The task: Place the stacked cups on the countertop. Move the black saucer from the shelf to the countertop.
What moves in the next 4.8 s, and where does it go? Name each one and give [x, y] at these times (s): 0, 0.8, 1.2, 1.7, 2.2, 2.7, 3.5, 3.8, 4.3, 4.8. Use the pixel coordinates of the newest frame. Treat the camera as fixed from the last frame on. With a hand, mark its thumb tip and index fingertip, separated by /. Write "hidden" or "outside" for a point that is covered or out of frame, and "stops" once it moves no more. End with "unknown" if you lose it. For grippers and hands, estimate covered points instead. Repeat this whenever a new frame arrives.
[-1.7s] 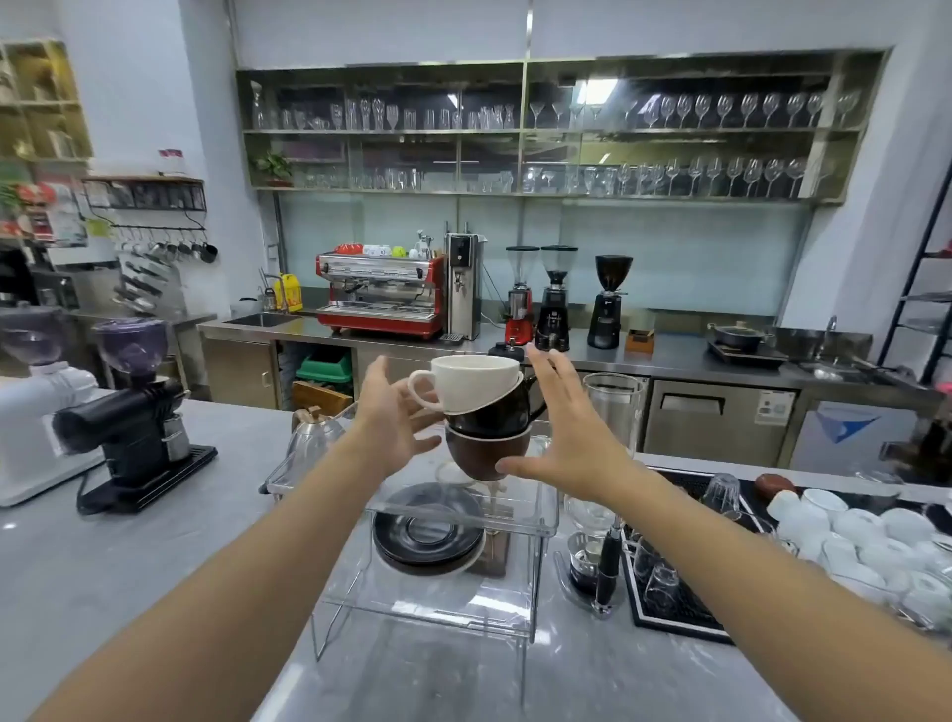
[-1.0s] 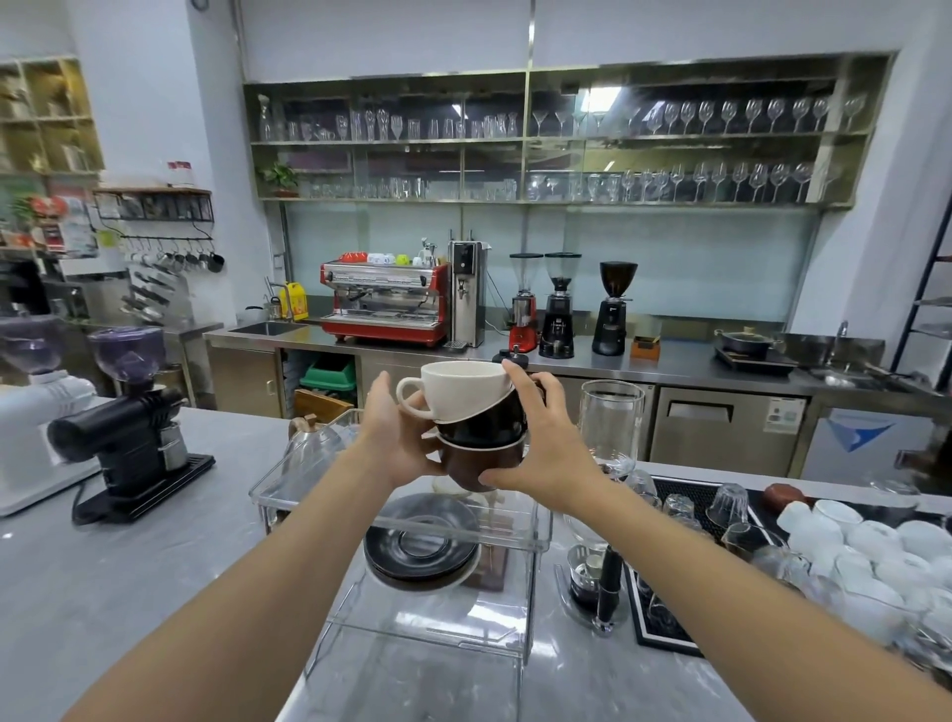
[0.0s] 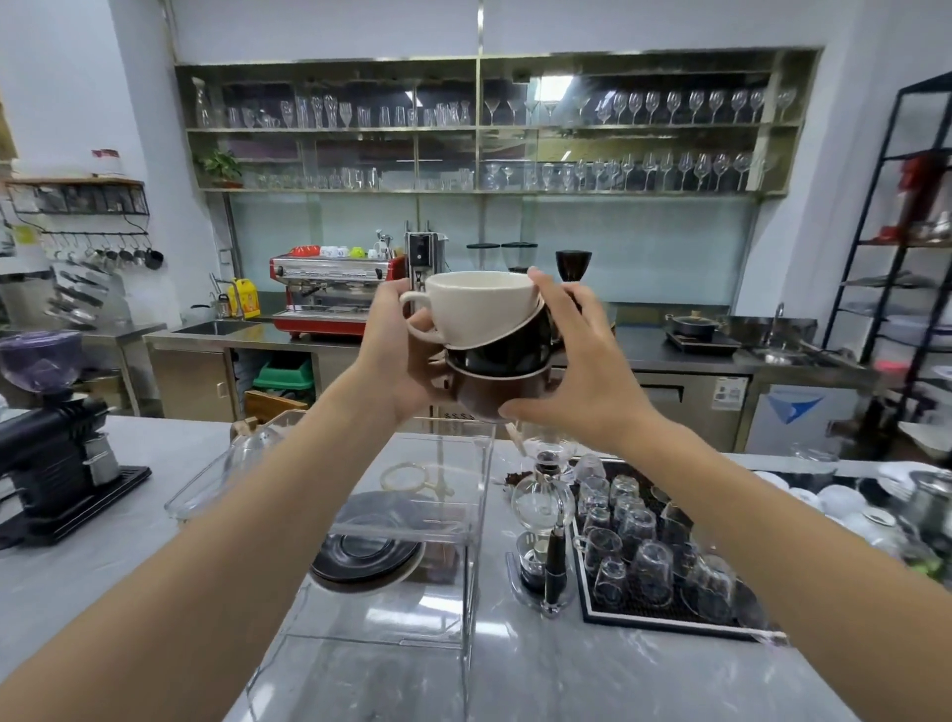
white cup: [480, 305] [618, 413] [608, 521] [583, 594] [574, 611] stops
black cup with white inside: [503, 351] [640, 461] [629, 572] [604, 648] [597, 662] [593, 665] stops
brown cup with white inside: [497, 393] [627, 497] [621, 604] [597, 680] [589, 692] stops
left hand: [416, 289]/[459, 323] [561, 391]/[603, 420] [547, 495]/[599, 525] [526, 576]/[557, 593] [519, 599]/[544, 602] [518, 598]/[534, 611] [487, 710]/[523, 709] outside [267, 687]/[324, 665] [242, 601]/[290, 584]
right hand: [504, 408]/[530, 276] [639, 515]/[669, 388] [626, 618]/[651, 497] [601, 683]/[620, 574] [593, 689]/[612, 589] [593, 690]/[609, 592] outside/[646, 674] outside/[580, 719] outside/[403, 692] [341, 635]/[354, 583]

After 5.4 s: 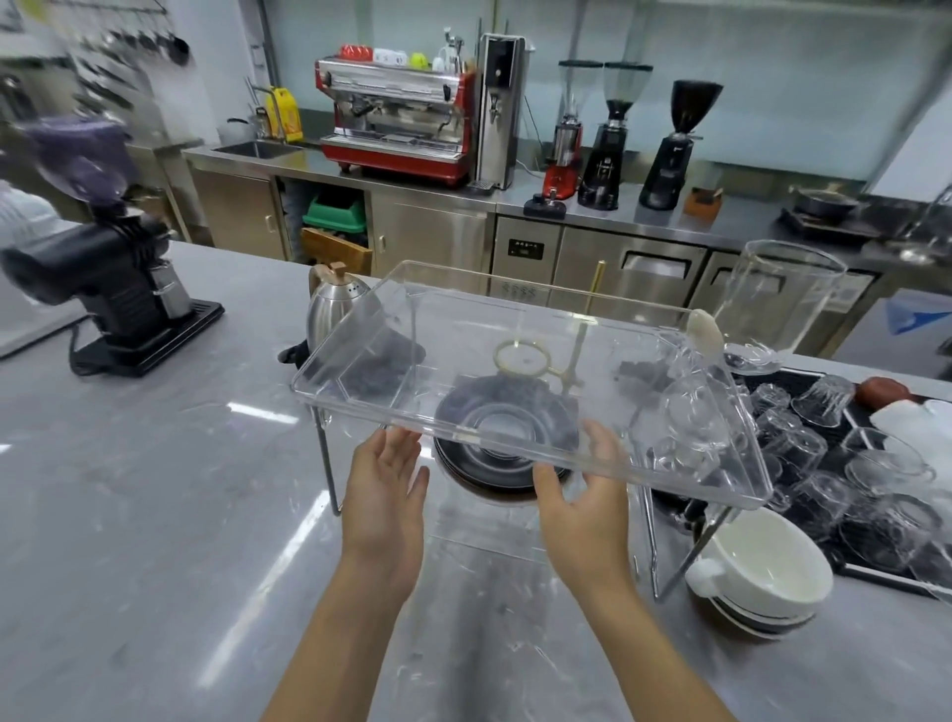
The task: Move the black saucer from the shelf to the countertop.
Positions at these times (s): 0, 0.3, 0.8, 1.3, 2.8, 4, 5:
black saucer: [506, 430] [504, 430] [502, 431] [504, 438] [504, 704] outside outside
brown saucer stacked with white saucer: [503, 493] [501, 496] [500, 498] [502, 510] outside outside outside
left hand: [385, 432]/[416, 412] [408, 400]/[447, 391] [393, 398]/[443, 397] [388, 414]/[438, 399] [333, 674]/[433, 647] [659, 714]/outside [824, 659]/[861, 651]
right hand: [537, 453]/[571, 409] [540, 440]/[572, 402] [571, 421]/[574, 398] [580, 419]/[568, 398] outside/[610, 650] outside outside

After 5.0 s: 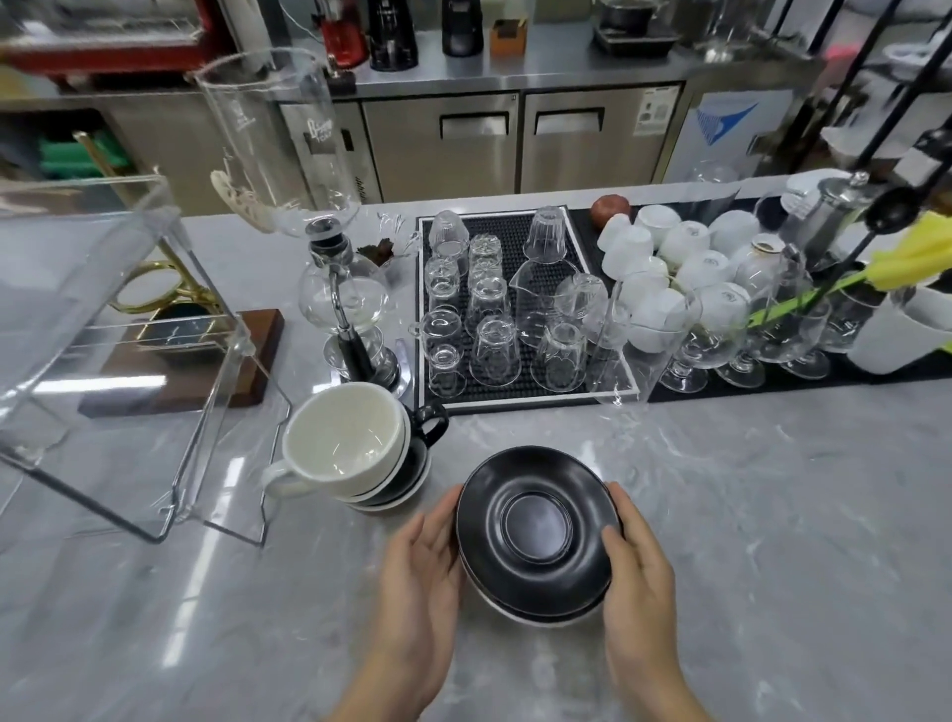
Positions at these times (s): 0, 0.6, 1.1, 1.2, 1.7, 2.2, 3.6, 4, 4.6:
black saucer: [537, 529] [546, 458] [550, 447] [549, 448] [550, 459] [554, 465] [550, 458] [548, 461] [557, 455]
brown saucer stacked with white saucer: [535, 619] [561, 490] [570, 470] [571, 474] [571, 514] [581, 539] [583, 511] stops
left hand: [426, 512]/[471, 489] [441, 475]/[472, 450] [453, 471]/[474, 441] [458, 468]/[476, 441] [478, 470]/[482, 441] [482, 475]/[485, 443] [492, 480]/[459, 524] [494, 484]/[467, 527] [498, 477]/[488, 512]
right hand: [603, 525]/[606, 479] [604, 461]/[597, 425] [605, 451]/[599, 415] [606, 452]/[601, 416] [608, 455]/[601, 415] [611, 450]/[605, 413] [602, 446]/[627, 482] [601, 449]/[627, 483] [615, 439]/[638, 479]

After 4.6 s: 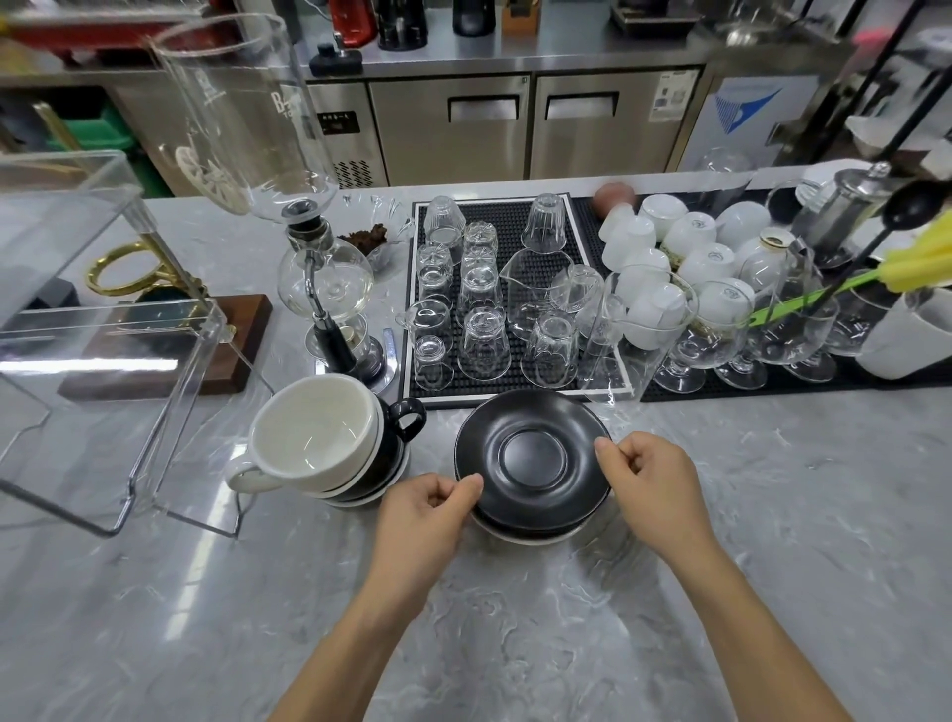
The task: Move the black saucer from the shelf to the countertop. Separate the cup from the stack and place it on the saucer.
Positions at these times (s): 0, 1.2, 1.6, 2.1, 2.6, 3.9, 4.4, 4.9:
black saucer: [533, 459] [624, 522] [679, 583] [673, 617] [669, 619] [715, 610] stops
left hand: [477, 476]/[463, 513] [561, 546]/[540, 587] [621, 603]/[589, 644] [614, 630]/[574, 669] [615, 628]/[579, 665] [253, 509]/[243, 497] [242, 483]/[262, 465] [240, 487]/[260, 468]
right hand: [601, 440]/[623, 483] [696, 528]/[744, 598] [761, 602]/[822, 687] [751, 640]/outside [740, 641]/outside [381, 465]/[395, 409] [308, 491]/[350, 350] [310, 488]/[341, 349]

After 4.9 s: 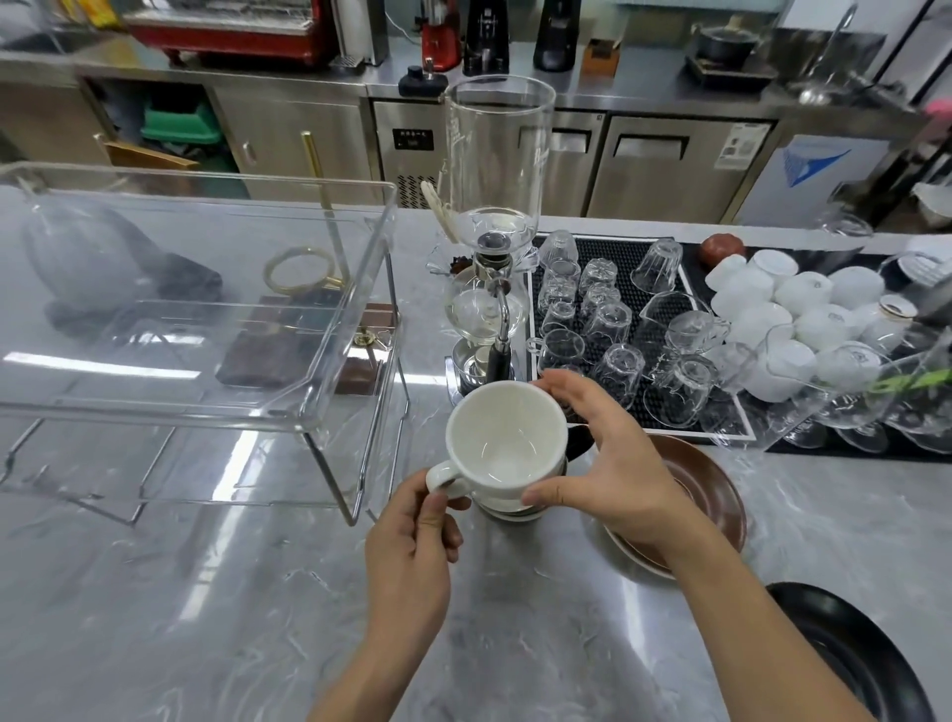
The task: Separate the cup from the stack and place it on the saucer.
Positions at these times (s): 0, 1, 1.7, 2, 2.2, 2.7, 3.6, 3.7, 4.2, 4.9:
white cup: [506, 441] [535, 565] [500, 640] [490, 646] stops
black cup with white inside: [559, 464] [559, 464] [559, 464] [559, 464] [559, 464] [559, 464] [559, 464] [559, 464] [559, 464] [514, 461]
left hand: [432, 491]/[458, 477] [437, 611]/[470, 610] [383, 683]/[432, 661] [382, 689]/[425, 663] [402, 684]/[425, 678] [402, 675]/[421, 654] [373, 541]/[430, 538] [396, 523]/[439, 521] [498, 535]/[450, 457] [534, 527]/[489, 425]
right hand: [518, 503]/[540, 375] [542, 671]/[568, 496] outside/[525, 589] outside/[510, 592] outside/[506, 592] outside/[510, 580] [567, 604]/[576, 527] [568, 581]/[583, 512] [585, 495]/[598, 439] [580, 437]/[571, 416]

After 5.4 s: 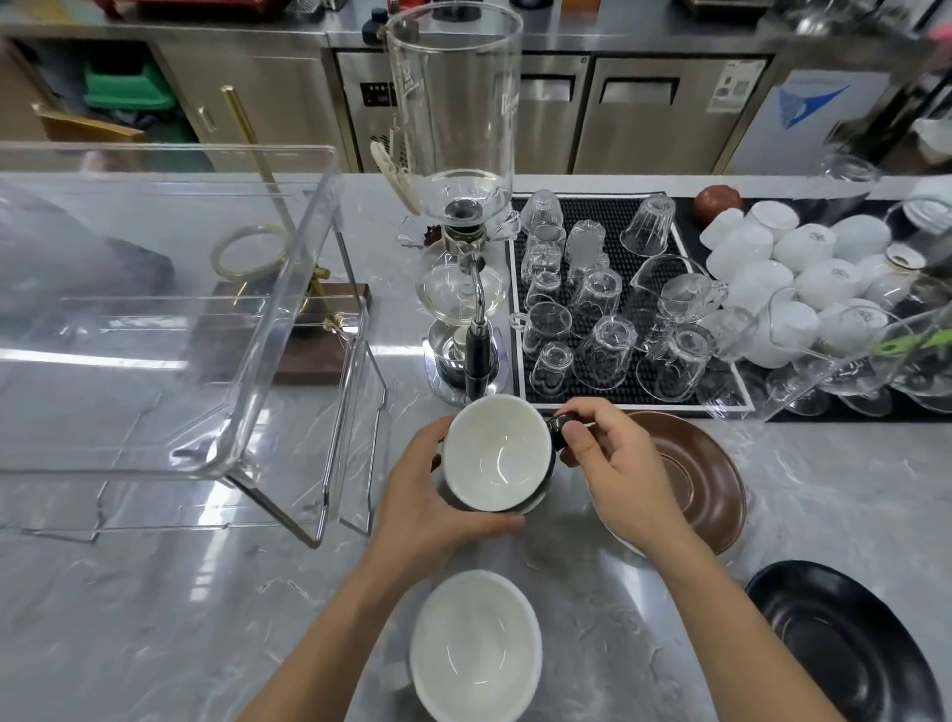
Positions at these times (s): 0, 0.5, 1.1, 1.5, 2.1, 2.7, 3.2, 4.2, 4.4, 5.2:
black cup with white inside: [497, 454] [505, 439] [559, 509] [587, 578] [852, 664] [887, 665] [881, 672] [903, 687] [909, 692] [931, 702]
left hand: [523, 525]/[475, 420] [529, 519]/[478, 399] [561, 621]/[525, 442] [568, 704]/[556, 505] outside/[802, 579] outside/[917, 644] outside/[880, 633] outside/[865, 616] outside/[917, 648] [744, 703]/[711, 594]
right hand: [565, 424]/[556, 410] [586, 411]/[577, 403] [676, 535]/[645, 500] [723, 638]/[693, 571] outside outside outside/[936, 681] outside outside/[942, 692] [830, 659]/[820, 607]

